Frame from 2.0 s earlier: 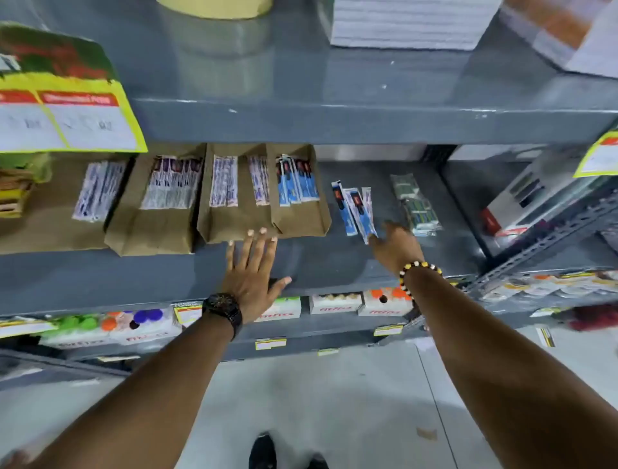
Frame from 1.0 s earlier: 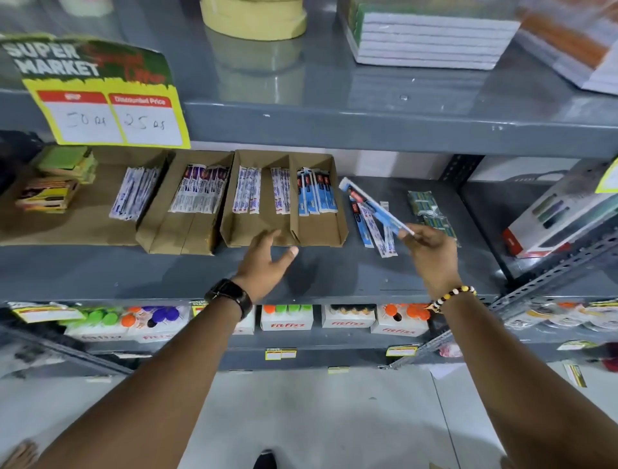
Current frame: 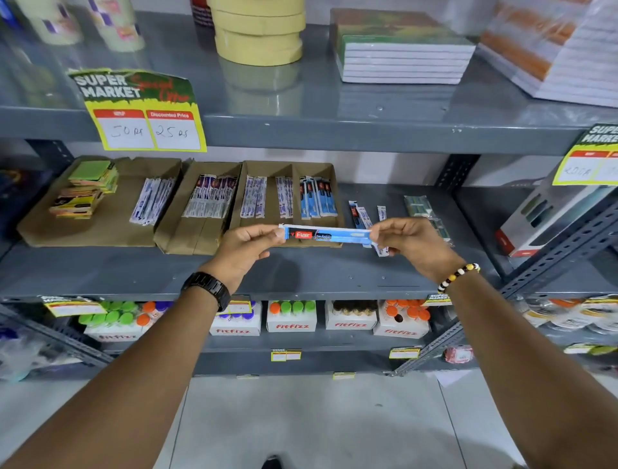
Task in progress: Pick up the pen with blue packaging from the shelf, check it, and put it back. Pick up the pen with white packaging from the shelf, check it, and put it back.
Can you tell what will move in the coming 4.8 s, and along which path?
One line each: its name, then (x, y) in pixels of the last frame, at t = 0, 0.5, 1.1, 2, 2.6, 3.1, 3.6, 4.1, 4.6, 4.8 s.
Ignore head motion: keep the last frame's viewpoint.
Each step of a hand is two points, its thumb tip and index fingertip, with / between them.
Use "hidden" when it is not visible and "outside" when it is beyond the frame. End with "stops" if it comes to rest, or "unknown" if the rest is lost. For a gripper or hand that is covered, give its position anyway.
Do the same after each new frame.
pen in blue packaging: (326, 235) (333, 217) (310, 194) hidden hidden hidden hidden hidden hidden hidden
pen in white packaging: (367, 222) (367, 222) (367, 222) (365, 223) (364, 215) (331, 223) (321, 229) (291, 216) (267, 202) (267, 202)
left hand: (279, 232)/(283, 229) (296, 260)/(282, 232) (293, 268)/(279, 236) (295, 268)/(280, 238) (288, 247)/(275, 226) (293, 222)/(297, 213) (270, 223)/(274, 217) (268, 278)/(255, 252) (267, 281)/(258, 254) (267, 278)/(260, 253)
right hand: (371, 236)/(369, 234) (352, 238)/(351, 239) (325, 218)/(321, 216) (374, 242)/(382, 244) (387, 219)/(392, 220) (370, 216)/(368, 215) (366, 230)/(360, 227) (302, 234)/(302, 233) (283, 213)/(281, 212) (336, 227)/(328, 221)

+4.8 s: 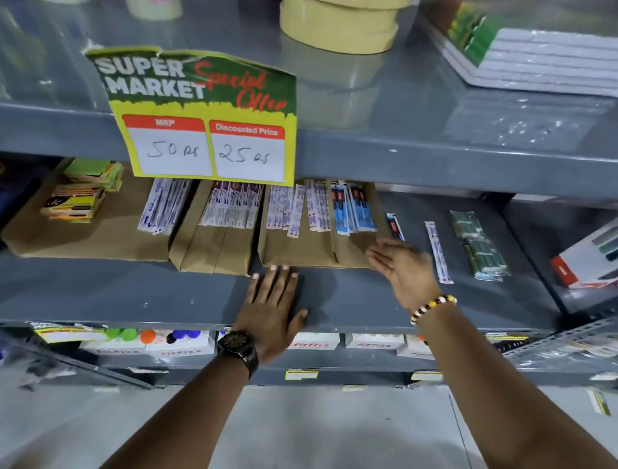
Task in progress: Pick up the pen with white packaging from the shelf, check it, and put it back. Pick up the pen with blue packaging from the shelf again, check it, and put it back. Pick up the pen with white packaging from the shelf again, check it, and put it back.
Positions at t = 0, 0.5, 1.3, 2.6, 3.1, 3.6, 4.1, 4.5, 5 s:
pen in blue packaging: (397, 230) (400, 240) (423, 212) (406, 234) (355, 209) (353, 210) (353, 210) hidden hidden
pen in white packaging: (437, 252) (437, 252) (437, 252) (437, 252) (437, 252) (436, 244) (437, 243) (418, 236) (402, 290)
left hand: (301, 308)/(292, 276) (302, 309)/(292, 276) (339, 277)/(322, 256) (332, 282)/(316, 247) (331, 298)/(311, 259) (331, 299)/(312, 261) (332, 299)/(312, 263) (341, 278)/(342, 272) (347, 290)/(352, 282)
right hand: (385, 251)/(376, 244) (414, 260)/(420, 276) (453, 243)/(450, 239) (433, 269)/(431, 270) (359, 223)/(362, 224) (438, 264)/(438, 263) (440, 268)/(444, 275) (457, 271)/(452, 270) (469, 293)/(459, 290)

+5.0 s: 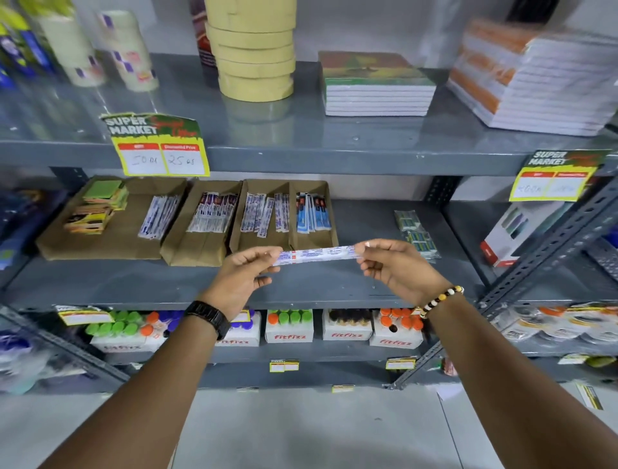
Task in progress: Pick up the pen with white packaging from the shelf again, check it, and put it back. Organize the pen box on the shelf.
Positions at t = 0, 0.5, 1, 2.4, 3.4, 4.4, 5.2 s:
pen in white packaging: (317, 254) (304, 250) (273, 230) (259, 214) (257, 210) hidden hidden
left hand: (276, 255)/(281, 251) (264, 240)/(267, 237) (273, 284)/(264, 265) (253, 247)/(256, 232) (259, 239)/(260, 227) (309, 238)/(309, 232) (312, 239)/(311, 234)
right hand: (359, 252)/(354, 251) (349, 257)/(345, 256) (295, 257)/(295, 257) (283, 239)/(280, 228) (268, 232)/(274, 236) (323, 234)/(319, 233) (318, 233)/(324, 235)

